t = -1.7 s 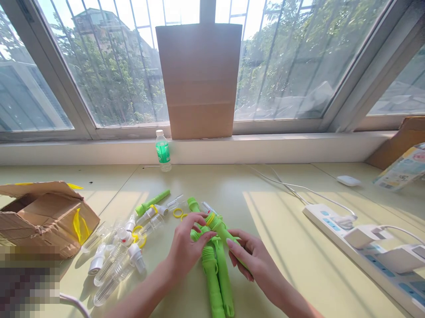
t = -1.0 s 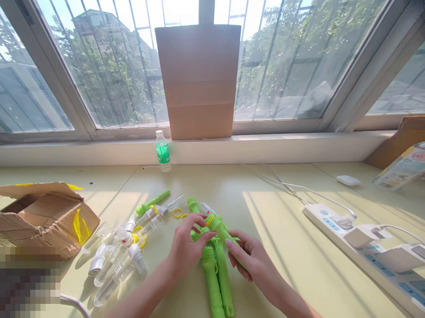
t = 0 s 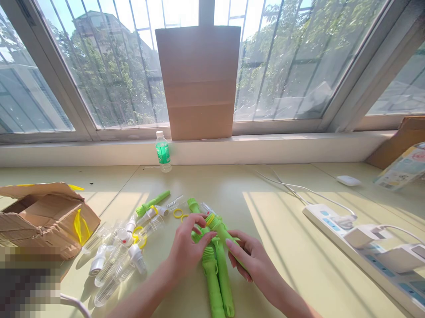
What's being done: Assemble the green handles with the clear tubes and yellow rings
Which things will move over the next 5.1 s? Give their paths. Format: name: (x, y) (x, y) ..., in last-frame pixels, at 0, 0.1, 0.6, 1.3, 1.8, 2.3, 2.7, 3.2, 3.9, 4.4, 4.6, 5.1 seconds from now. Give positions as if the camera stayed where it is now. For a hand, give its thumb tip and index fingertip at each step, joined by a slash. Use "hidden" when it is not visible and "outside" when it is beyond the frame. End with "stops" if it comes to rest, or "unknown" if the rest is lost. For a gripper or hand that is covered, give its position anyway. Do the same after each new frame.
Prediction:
green handle with yellow ring: (228, 241) (228, 241) (228, 241) (228, 241) (227, 241) (228, 242) (228, 244) (229, 248) (232, 250) (231, 249) stops
left hand: (212, 232)/(206, 228) (212, 232)/(207, 228) (212, 232)/(207, 228) (213, 232)/(207, 228) (213, 233)/(207, 227) (212, 232)/(207, 228) (211, 232)/(207, 228) (212, 232)/(206, 232) (219, 242)/(206, 230) (217, 240)/(206, 232) (217, 239)/(206, 230) (210, 234)/(207, 233)
right hand: (226, 238)/(221, 240) (225, 238)/(221, 239) (224, 238)/(221, 240) (224, 238)/(220, 241) (223, 238)/(220, 242) (225, 239)/(221, 243) (225, 238)/(220, 242) (226, 238)/(221, 252) (228, 236)/(226, 258) (223, 242)/(221, 245) (224, 240)/(221, 244) (226, 239)/(219, 255)

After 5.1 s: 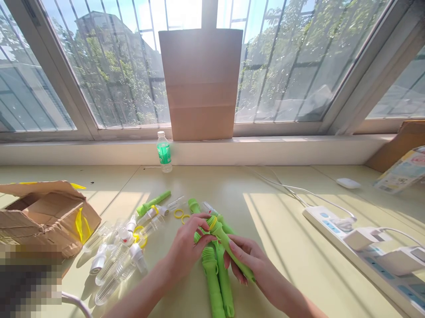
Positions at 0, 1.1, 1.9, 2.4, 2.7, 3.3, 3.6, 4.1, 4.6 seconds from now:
right hand: (227, 239)/(220, 255) (223, 243)/(216, 251) (224, 240)/(222, 259) (225, 240)/(223, 257) (225, 240)/(224, 258) (220, 247)/(219, 245) (222, 245)/(220, 245) (224, 242)/(221, 257) (222, 243)/(223, 259)

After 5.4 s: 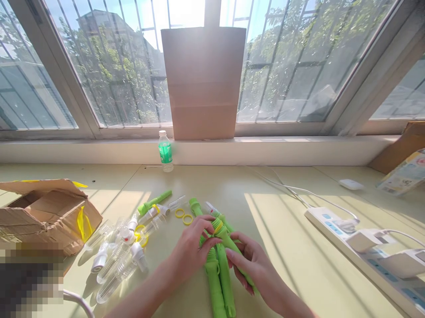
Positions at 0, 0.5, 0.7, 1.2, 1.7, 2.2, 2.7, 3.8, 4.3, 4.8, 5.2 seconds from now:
right hand: (224, 246)/(222, 245) (226, 245)/(225, 246) (226, 246)/(223, 246) (227, 243)/(220, 252) (227, 242)/(218, 249) (226, 240)/(215, 244) (225, 245)/(223, 240) (221, 246)/(221, 256) (221, 246)/(221, 256) (221, 246)/(220, 255) (222, 245)/(223, 259)

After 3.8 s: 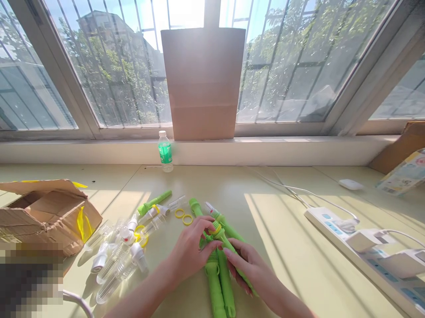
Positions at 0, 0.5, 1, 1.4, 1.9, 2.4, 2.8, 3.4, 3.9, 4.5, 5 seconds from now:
right hand: (220, 246)/(221, 256) (221, 246)/(221, 256) (220, 247)/(220, 255) (222, 245)/(223, 259) (223, 243)/(224, 259) (225, 243)/(221, 256) (225, 243)/(222, 249) (227, 243)/(223, 261) (221, 247)/(217, 252) (223, 246)/(219, 248) (223, 245)/(217, 244)

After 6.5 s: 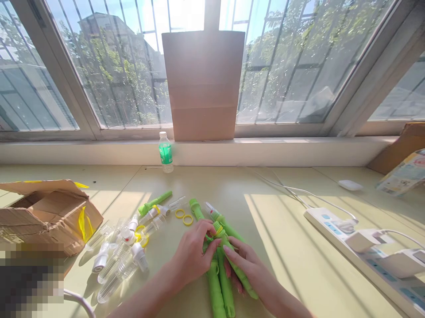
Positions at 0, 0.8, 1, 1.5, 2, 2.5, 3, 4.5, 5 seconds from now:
right hand: (221, 245)/(215, 247) (222, 244)/(217, 250) (222, 244)/(220, 255) (225, 244)/(225, 262) (220, 249)/(220, 241) (223, 246)/(222, 250) stops

